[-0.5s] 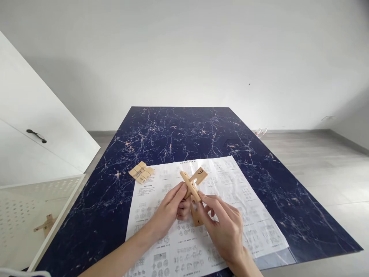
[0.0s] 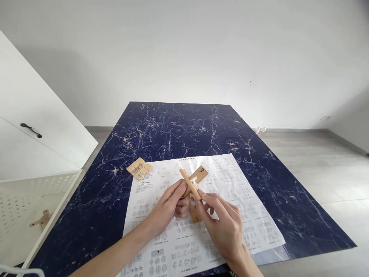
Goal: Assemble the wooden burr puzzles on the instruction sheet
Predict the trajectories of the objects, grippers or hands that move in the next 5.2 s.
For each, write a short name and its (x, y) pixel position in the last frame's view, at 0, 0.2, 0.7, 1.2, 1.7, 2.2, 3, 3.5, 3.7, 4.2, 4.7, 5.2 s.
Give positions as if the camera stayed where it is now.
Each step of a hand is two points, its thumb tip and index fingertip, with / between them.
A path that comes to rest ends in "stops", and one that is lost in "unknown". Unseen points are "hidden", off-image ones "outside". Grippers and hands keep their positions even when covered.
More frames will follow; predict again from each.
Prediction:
wooden puzzle piece marked 3: (195, 179) (195, 179) (191, 175) (184, 167) (181, 169) (185, 177) (187, 182) (190, 185) (189, 188) (191, 186) (194, 183) (199, 183)
wooden puzzle piece marked 2: (190, 185) (191, 185) (188, 179) (182, 172) (183, 175) (189, 184) (192, 188) (194, 190) (195, 193) (194, 191) (196, 191) (199, 191)
wooden puzzle piece marked 1: (195, 210) (195, 210) (195, 210) (195, 205) (212, 192) (216, 188) (218, 188) (214, 193) (207, 195) (207, 193) (212, 193) (214, 196)
left hand: (190, 182)/(188, 197) (189, 183)/(189, 198) (186, 180)/(185, 196) (182, 175)/(184, 189) (191, 181)/(195, 184) (196, 189)/(194, 200) (200, 190)/(194, 205) (203, 192)/(197, 207) (206, 196)/(202, 206) (204, 195)/(203, 209) (204, 196)/(199, 210) (205, 196)/(203, 200)
right hand: (202, 198)/(197, 196) (202, 199)/(197, 197) (201, 200)/(200, 192) (194, 208)/(198, 211) (212, 197)/(214, 197) (218, 194)/(210, 194) (216, 193)/(211, 201) (211, 200)/(205, 204) (204, 201)/(198, 208) (204, 198)/(200, 208) (209, 201)/(205, 204) (210, 201)/(211, 201)

